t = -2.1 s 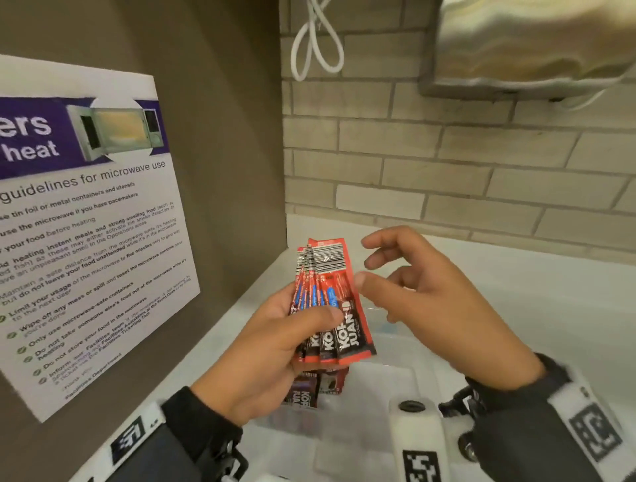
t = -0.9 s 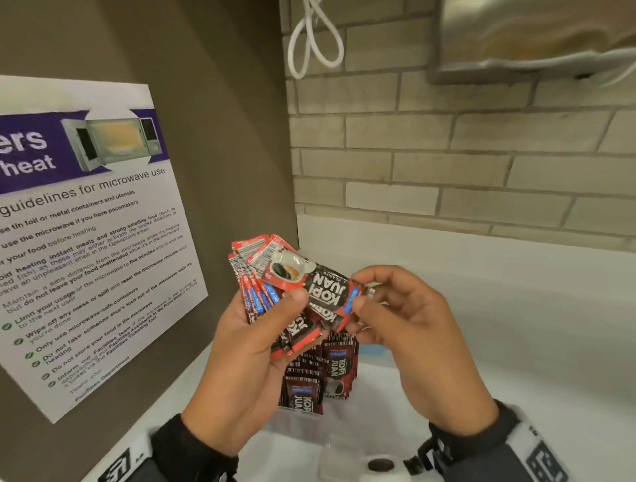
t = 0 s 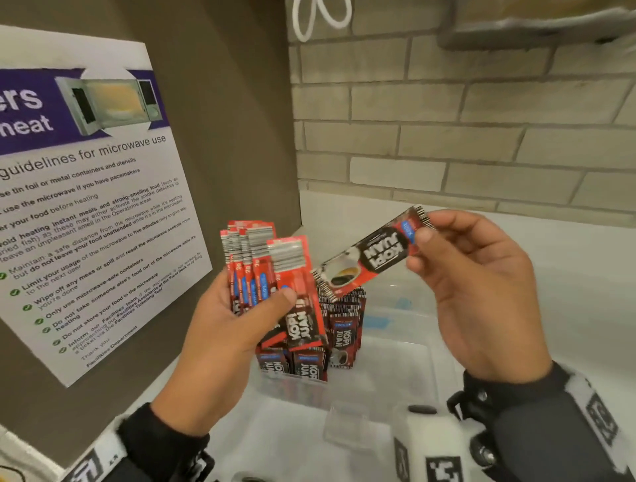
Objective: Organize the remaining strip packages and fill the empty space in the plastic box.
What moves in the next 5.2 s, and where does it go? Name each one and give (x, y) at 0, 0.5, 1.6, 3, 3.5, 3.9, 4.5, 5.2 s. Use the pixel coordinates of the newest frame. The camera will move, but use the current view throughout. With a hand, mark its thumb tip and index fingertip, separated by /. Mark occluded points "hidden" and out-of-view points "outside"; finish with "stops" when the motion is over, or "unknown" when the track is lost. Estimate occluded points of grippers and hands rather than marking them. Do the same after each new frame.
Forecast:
bunch of red coffee sachets: (271, 283) (171, 290) (264, 270) (189, 283) (201, 297) (254, 294) (258, 294) (252, 290)
red and black Kopi Juan sachet: (371, 253) (343, 342) hidden hidden hidden hidden hidden hidden
red and black Kopi Juan sachet: hidden hidden (319, 259) (343, 348) (341, 357) hidden hidden hidden
red and black Kopi Juan sachet: hidden hidden hidden hidden hidden hidden (293, 283) (325, 268)
left hand: (307, 301)/(286, 260) (190, 285)/(179, 265) (296, 275)/(294, 255) (208, 284)/(216, 266) (219, 298)/(227, 283) (290, 297)/(285, 283) (270, 285)/(284, 264) (279, 303)/(279, 267)
right hand: (422, 236)/(428, 218) (349, 324)/(353, 325) (322, 298)/(317, 275) (353, 328)/(360, 331) (348, 336)/(367, 319) (275, 335)/(298, 307) (314, 323)/(295, 301) (362, 270)/(361, 246)

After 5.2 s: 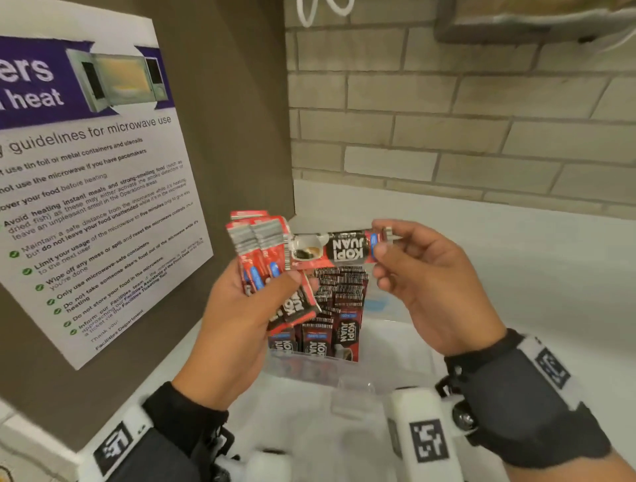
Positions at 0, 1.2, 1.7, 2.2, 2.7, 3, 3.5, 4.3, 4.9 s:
bunch of red coffee sachets: (269, 268) (231, 290) (242, 294) (276, 271) (251, 262) (247, 261) (220, 268) (242, 284) (281, 269)
red and black Kopi Juan sachet: (338, 247) (352, 332) (352, 332) hidden hidden hidden hidden hidden hidden
red and black Kopi Juan sachet: hidden hidden hidden (321, 259) (304, 264) (331, 267) (366, 329) (350, 336) hidden
left hand: (297, 280)/(293, 247) (255, 292)/(254, 268) (264, 299)/(265, 272) (306, 271)/(308, 254) (289, 256)/(286, 238) (285, 264)/(277, 244) (186, 235)/(240, 249) (246, 280)/(272, 267) (305, 275)/(307, 250)
right hand: (374, 249)/(373, 227) (355, 318)/(364, 309) (348, 322)/(372, 296) (313, 299)/(320, 276) (314, 299)/(335, 265) (365, 271)/(366, 241) (372, 309)/(378, 308) (364, 313)/(383, 304) (305, 308)/(323, 279)

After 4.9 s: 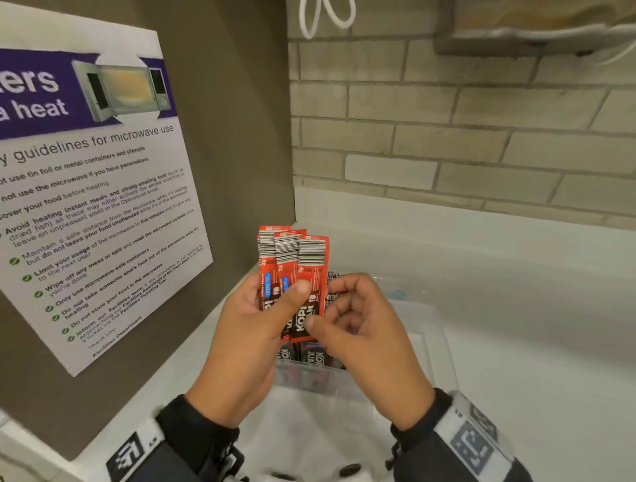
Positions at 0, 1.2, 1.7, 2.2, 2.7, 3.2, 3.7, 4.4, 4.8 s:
bunch of red coffee sachets: (279, 278) (288, 299) (241, 289) (251, 297) (277, 280) (251, 282) (250, 277) (239, 289) (261, 295)
red and black Kopi Juan sachet: (309, 287) (373, 277) (349, 343) (345, 347) hidden hidden hidden hidden hidden
red and black Kopi Juan sachet: hidden hidden hidden hidden (309, 280) (290, 285) (327, 286) (352, 347) (346, 349)
left hand: (303, 284)/(305, 259) (305, 300)/(310, 285) (250, 265)/(268, 270) (256, 291)/(278, 282) (300, 285)/(315, 272) (287, 280)/(296, 261) (279, 279)/(283, 261) (276, 293)/(273, 275) (273, 306)/(288, 278)
right hand: (303, 318)/(321, 289) (414, 251)/(421, 237) (361, 328)/(360, 321) (350, 331)/(372, 317) (310, 324)/(315, 298) (306, 338)/(291, 289) (360, 296)/(360, 268) (362, 334)/(364, 334) (348, 340)/(369, 324)

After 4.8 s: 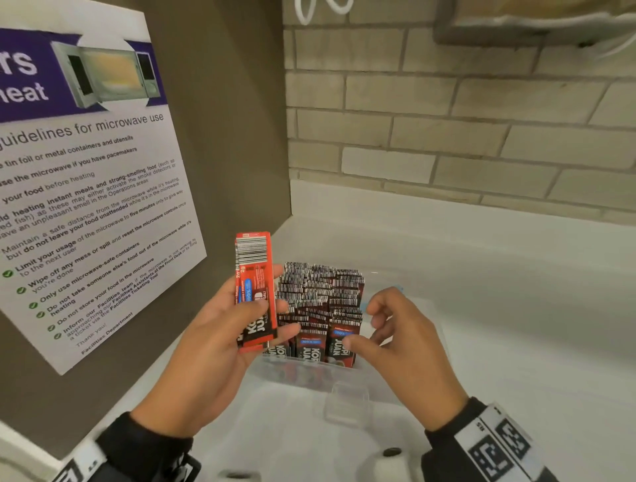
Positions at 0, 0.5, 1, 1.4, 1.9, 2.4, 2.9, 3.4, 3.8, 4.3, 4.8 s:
red and black Kopi Juan sachet: hidden (336, 251) (296, 269) (373, 300) (343, 340) (339, 350) (339, 350) (339, 350) hidden hidden hidden
red and black Kopi Juan sachet: hidden (287, 275) (279, 275) (217, 279) (241, 294) (255, 283) (295, 266) (367, 316) (342, 347) (336, 352) (336, 352)
left hand: (268, 301)/(284, 273) (305, 268)/(322, 250) (302, 270)/(309, 246) (219, 266)/(247, 249) (244, 283)/(271, 266) (245, 258)/(269, 244) (282, 256)/(289, 242) (233, 299)/(236, 253) (284, 376)/(291, 299) (272, 373)/(275, 296) (239, 278)/(272, 266)
right hand: (345, 336)/(366, 320) (321, 296)/(332, 273) (322, 300)/(334, 278) (394, 276)/(400, 250) (351, 337)/(341, 326) (342, 303)/(355, 291) (327, 294)/(333, 295) (377, 300)/(374, 300) (347, 341)/(356, 344) (359, 313)/(388, 304) (387, 271)/(369, 284)

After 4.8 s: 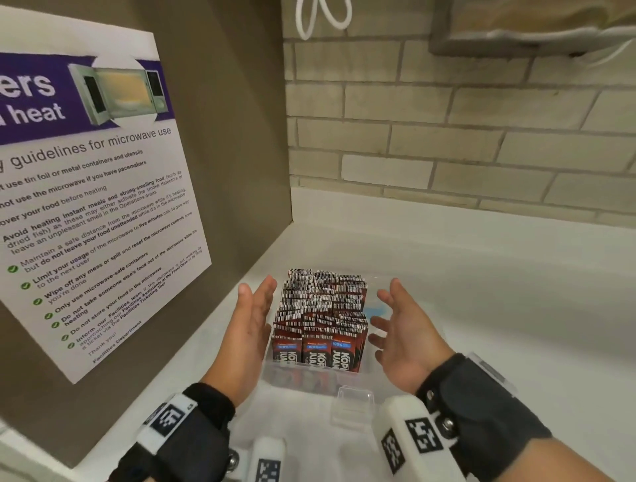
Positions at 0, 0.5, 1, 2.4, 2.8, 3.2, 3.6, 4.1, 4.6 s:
left hand: (246, 285)/(277, 273) (264, 277)/(293, 268) (269, 273)/(293, 265) (259, 279)/(292, 271) (270, 269)/(302, 265) (253, 261)/(286, 260) (276, 368)/(281, 272) (257, 327)/(252, 308) (271, 320)/(273, 316)
right hand: (389, 277)/(371, 290) (378, 274)/(326, 290) (373, 277)/(321, 289) (372, 275)/(318, 289) (364, 274)/(314, 288) (369, 273)/(331, 279) (345, 380)/(367, 300) (325, 364)/(367, 288) (330, 351)/(366, 295)

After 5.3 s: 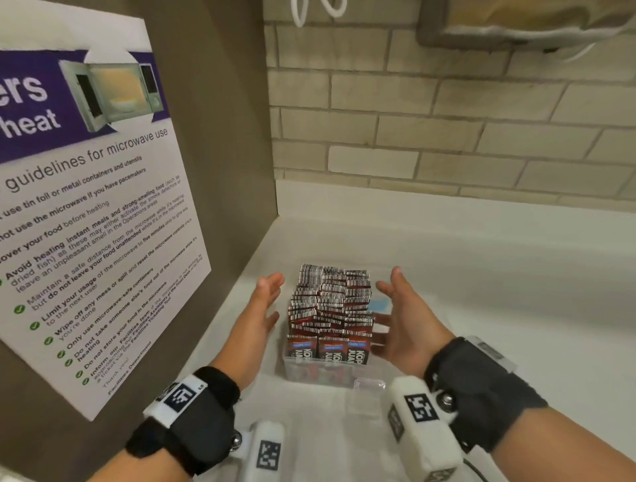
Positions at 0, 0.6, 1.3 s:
left hand: (262, 273)/(285, 271) (282, 270)/(307, 264) (323, 374)/(295, 315)
right hand: (393, 265)/(368, 282) (376, 269)/(322, 289) (443, 376)/(444, 343)

